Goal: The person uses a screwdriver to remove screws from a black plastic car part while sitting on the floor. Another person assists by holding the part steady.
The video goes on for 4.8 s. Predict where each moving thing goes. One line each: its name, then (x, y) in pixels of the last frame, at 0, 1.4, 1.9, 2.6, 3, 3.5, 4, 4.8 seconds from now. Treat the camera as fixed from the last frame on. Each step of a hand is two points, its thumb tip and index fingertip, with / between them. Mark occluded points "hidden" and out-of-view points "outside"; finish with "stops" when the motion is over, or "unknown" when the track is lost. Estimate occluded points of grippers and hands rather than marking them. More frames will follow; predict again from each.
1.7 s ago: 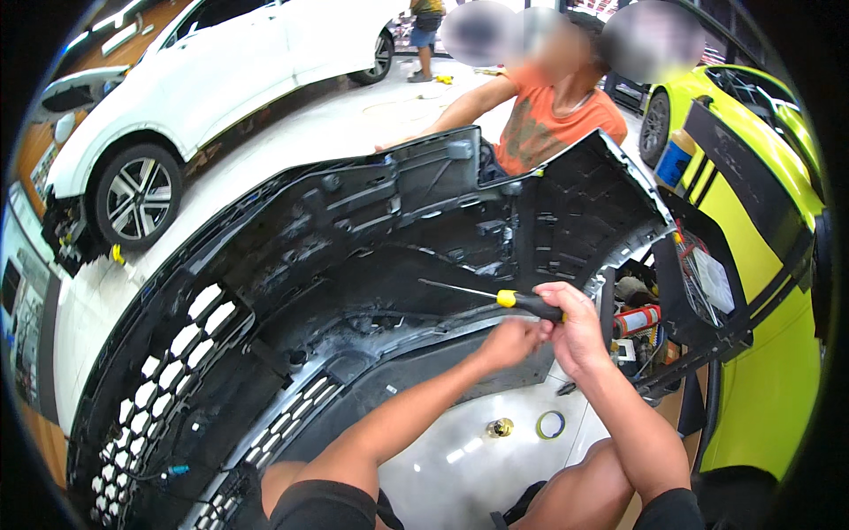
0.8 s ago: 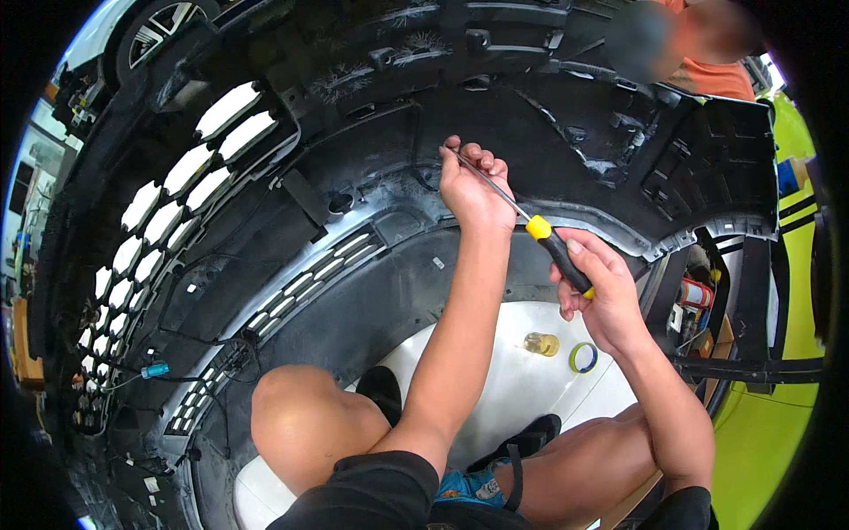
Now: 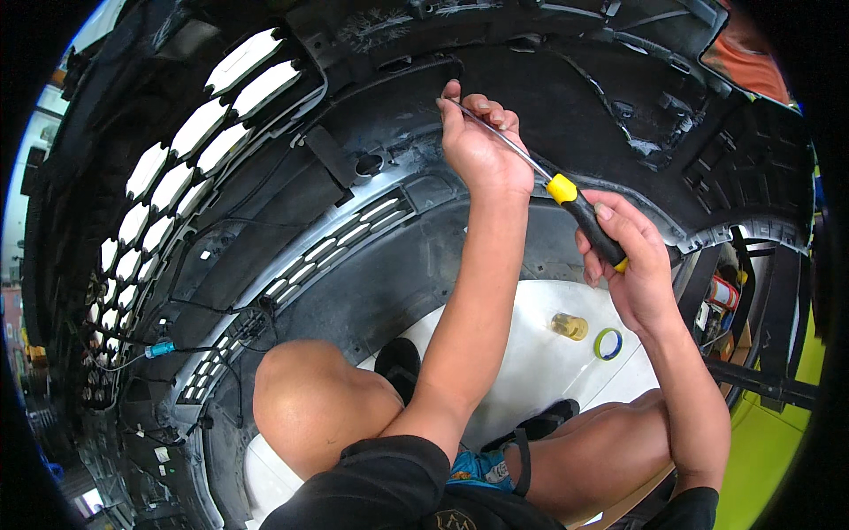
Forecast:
screwdriver with yellow and black handle: (562, 189) (589, 245) (582, 245) (579, 244) (586, 242) (601, 239) (601, 234) (599, 242)
left hand: (440, 96)/(456, 82) (526, 177)/(538, 176) (522, 183)/(535, 179) (518, 185)/(533, 181) (517, 176)/(531, 171) (529, 174)/(542, 171) (531, 162)/(541, 150) (580, 116)/(587, 94)
right hand: (606, 207)/(580, 199) (610, 271)/(602, 263) (605, 275)/(597, 266) (600, 276)/(594, 264) (609, 271)/(601, 261) (625, 257)/(615, 266) (621, 257)/(613, 263) (599, 277)/(595, 262)

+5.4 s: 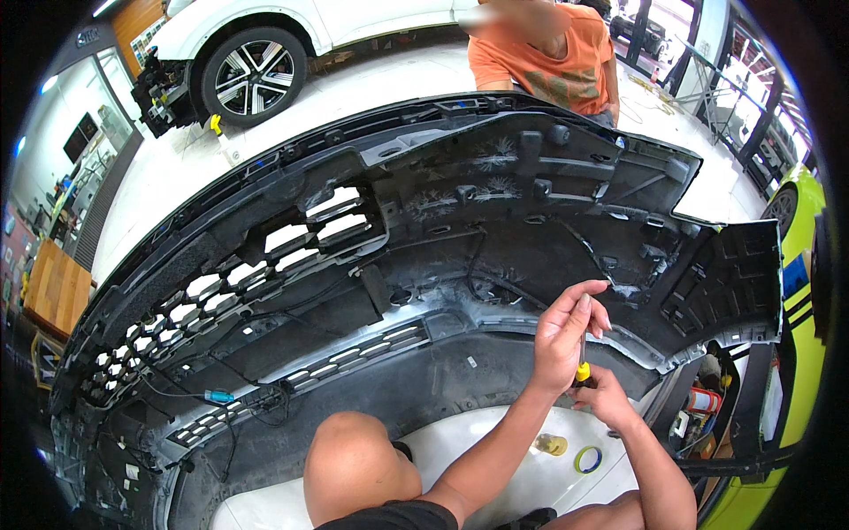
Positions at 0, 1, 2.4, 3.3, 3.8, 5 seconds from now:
screwdriver with yellow and black handle: (584, 371) (582, 385) (516, 310) (638, 422) hidden (594, 479)
left hand: (586, 300)/(605, 284) (609, 334)/(634, 322) (502, 214)/(520, 197) (630, 250)/(652, 253) unknown
right hand: (574, 393)/(569, 383) (558, 398)/(556, 389) (558, 125)/(585, 130) (631, 442)/(641, 404) unknown

